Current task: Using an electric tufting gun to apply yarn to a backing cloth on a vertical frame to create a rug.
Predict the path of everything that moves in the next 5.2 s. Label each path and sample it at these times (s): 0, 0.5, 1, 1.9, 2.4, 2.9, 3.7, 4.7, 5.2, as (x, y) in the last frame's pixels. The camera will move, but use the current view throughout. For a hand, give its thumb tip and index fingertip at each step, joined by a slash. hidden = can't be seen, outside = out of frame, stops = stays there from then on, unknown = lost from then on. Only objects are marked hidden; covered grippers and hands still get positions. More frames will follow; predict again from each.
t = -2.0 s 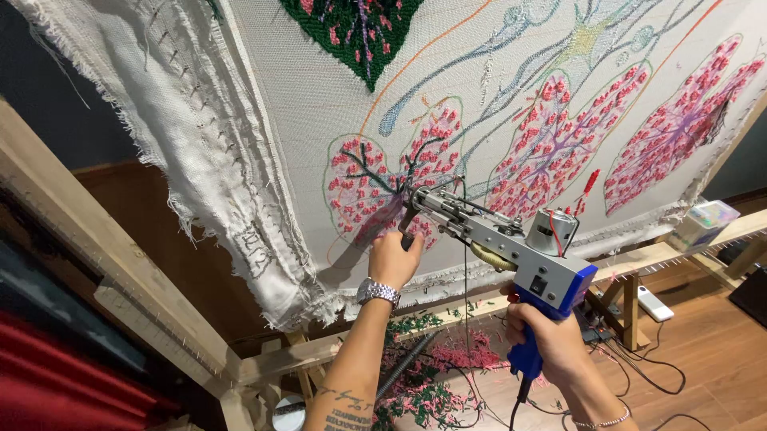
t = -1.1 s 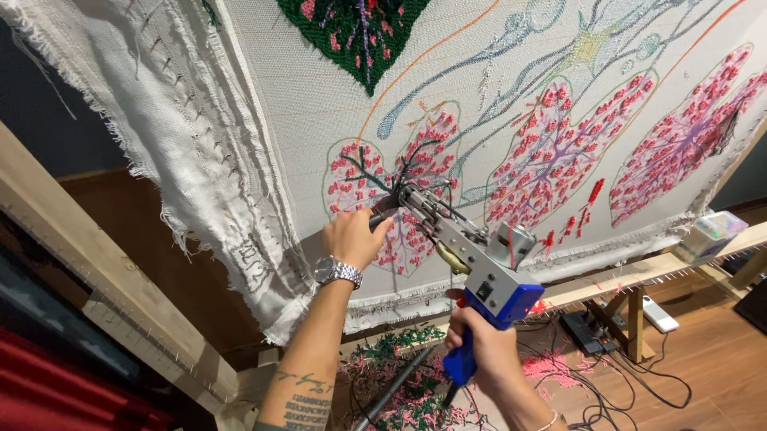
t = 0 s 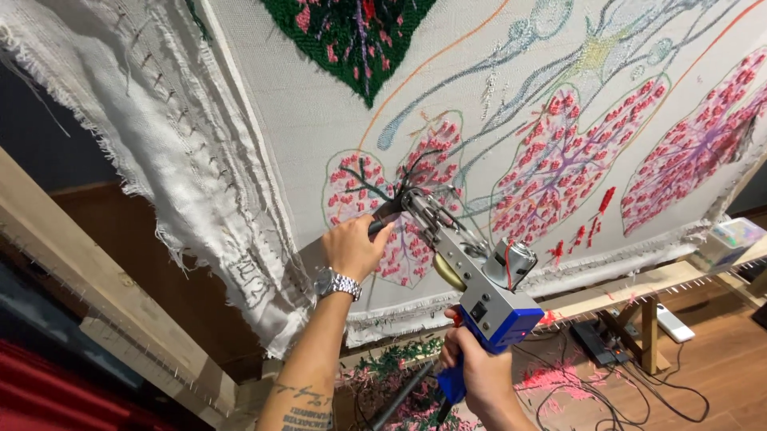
blue and silver tufting gun: (472, 278) (477, 286) (477, 290) (547, 301) (544, 309) (549, 313) (556, 317) (566, 283) (589, 269)
left hand: (392, 225)/(373, 235) (395, 230)/(377, 240) (398, 232)/(380, 240) (402, 216)/(403, 176) (408, 195)/(398, 169) (407, 187)/(395, 173) (412, 231)/(394, 194) (477, 275)/(462, 283) (501, 282)/(480, 288)
right hand: (452, 330)/(447, 315) (464, 343)/(462, 343) (467, 344)/(466, 338) (548, 373)/(548, 356) (551, 383)/(548, 360) (557, 389)/(557, 363) (561, 393)/(560, 368) (617, 362)/(603, 358) (651, 348)/(609, 318)

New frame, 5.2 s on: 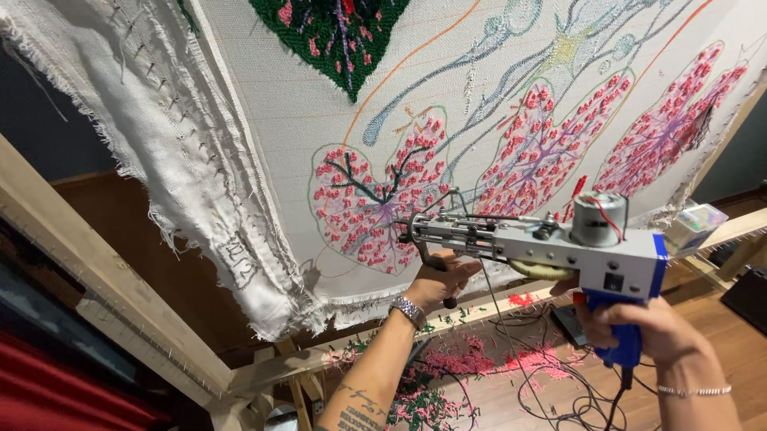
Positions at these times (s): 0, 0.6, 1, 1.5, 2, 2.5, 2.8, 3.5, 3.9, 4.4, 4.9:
blue and silver tufting gun: (554, 251) (473, 198) (395, 176) (332, 202) (394, 238) (430, 236) (475, 233) (543, 249) (564, 261) (576, 269) (562, 269)
dark green yarn strand: (494, 299) (494, 299) (442, 284) (636, 244) (591, 97) (510, 188) (458, 245) stops
left hand: (476, 266)/(458, 272) (417, 248)/(433, 243) (337, 230)/(359, 226) (286, 265)/(299, 254) (335, 280)/(345, 282) (360, 274)/(367, 286) (389, 268)/(394, 271) (446, 259)/(443, 255) (472, 273)/(478, 274) (483, 287)/(484, 283) (464, 288)/(472, 274)
right hand: (603, 318)/(570, 295) (497, 272)/(471, 259) (521, 339)/(542, 348) (614, 174)/(618, 190) outside (528, 256)/(499, 239) (510, 268)/(501, 271) (566, 292)/(572, 300) (589, 305)/(590, 311) (601, 312)/(597, 316) (592, 324)/(577, 317)

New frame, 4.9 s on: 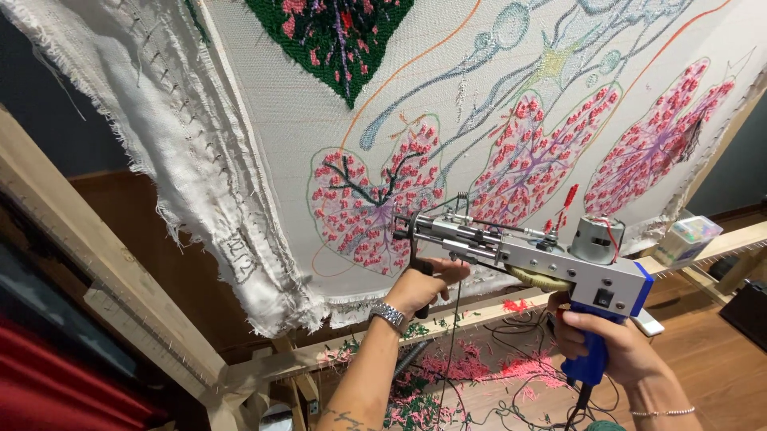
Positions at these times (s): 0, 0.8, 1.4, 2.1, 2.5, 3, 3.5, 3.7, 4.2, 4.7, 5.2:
blue and silver tufting gun: (545, 267) (520, 224) (506, 214) (466, 205) (468, 205) (468, 200) (473, 201) (475, 198) (478, 190) (488, 186) (486, 181)
left hand: (453, 284)/(462, 271) (426, 213)/(421, 224) (418, 208)/(416, 219) (398, 190)/(382, 186) (400, 188)/(383, 185) (401, 178)/(390, 186) (402, 179)/(392, 188) (403, 177)/(394, 184) (405, 170)/(394, 180) (406, 168)/(393, 183) (408, 168)/(398, 174)
right hand: (572, 318)/(559, 312) (525, 282)/(516, 269) (508, 268)/(503, 258) (458, 253)/(456, 245) (461, 254)/(456, 247) (457, 246)/(453, 237) (458, 249)/(453, 242) (459, 249)/(455, 242) (465, 242)/(461, 233) (470, 237)/(460, 229) (472, 237)/(466, 230)

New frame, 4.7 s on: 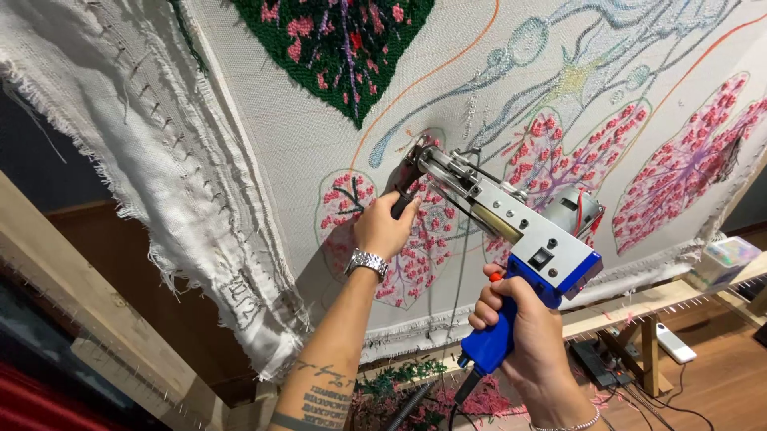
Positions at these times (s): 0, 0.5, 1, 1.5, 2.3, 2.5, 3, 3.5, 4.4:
blue and silver tufting gun: (515, 219) (513, 213) (544, 240) (589, 275) (590, 302) (589, 312) (581, 324) stops
left hand: (419, 198)/(404, 213) (421, 197)/(410, 202) (436, 211)/(413, 187) (416, 175)/(423, 114) (411, 135)/(417, 107) (394, 179)/(400, 125) (380, 217)/(373, 177) (409, 206)/(401, 202) (408, 212)/(400, 213)
right hand: (499, 282)/(485, 271) (501, 282)/(493, 272) (541, 309)/(530, 287) (591, 345)/(582, 330) (600, 376)/(597, 357) (597, 386)/(591, 360) (595, 404)/(589, 377) stops

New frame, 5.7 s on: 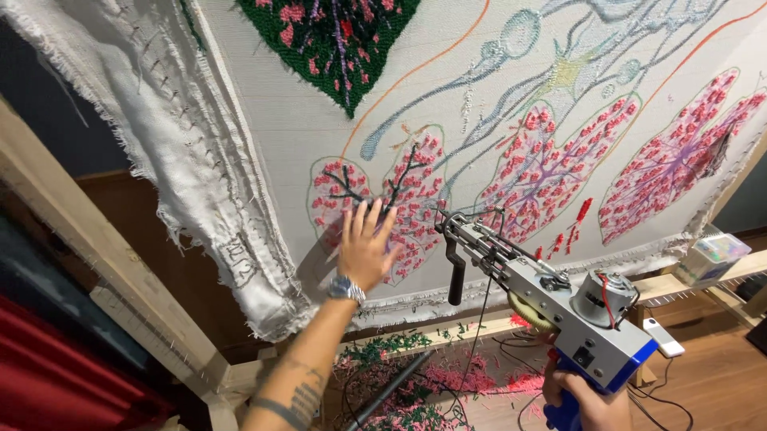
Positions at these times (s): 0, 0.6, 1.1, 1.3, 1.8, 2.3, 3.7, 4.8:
blue and silver tufting gun: (552, 305) (534, 310) (550, 315) (556, 314) (556, 308) (547, 319) (480, 315) (466, 313)
left hand: (402, 247)/(392, 210) (443, 303)/(433, 290) (436, 310)/(441, 305) (437, 311)/(440, 307) (434, 316)/(434, 314) (443, 326)/(432, 321) (395, 288)/(389, 302) (392, 287)/(387, 301)
right hand: (559, 377)/(552, 346) (571, 381)/(557, 372) (596, 382)/(559, 354) (603, 381)/(561, 351) (603, 375)/(568, 349) (571, 372)/(564, 364) (489, 379)/(493, 367) (473, 373)/(475, 371)

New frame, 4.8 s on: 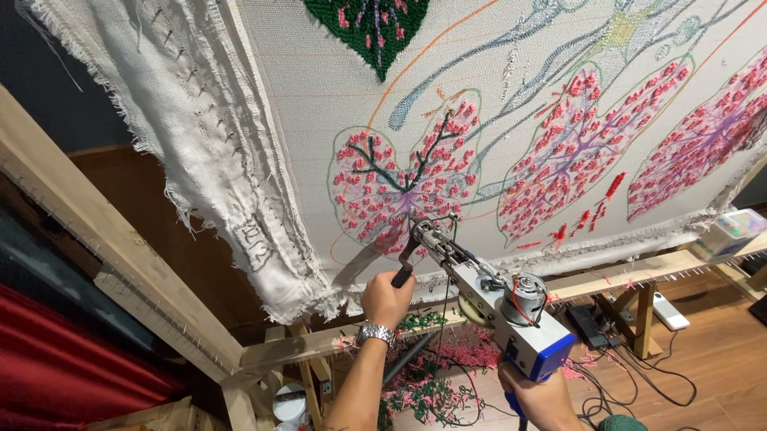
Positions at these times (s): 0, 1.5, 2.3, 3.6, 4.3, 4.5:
blue and silver tufting gun: (494, 302) (443, 276) (448, 278) (450, 273) stops
left hand: (412, 275)/(407, 289) (371, 233)/(367, 240) (370, 228)/(366, 237) (370, 222)/(365, 230) stops
right hand: (501, 365)/(503, 363) (443, 339)/(452, 323) (446, 344)/(462, 306) (448, 342)/(467, 314) stops

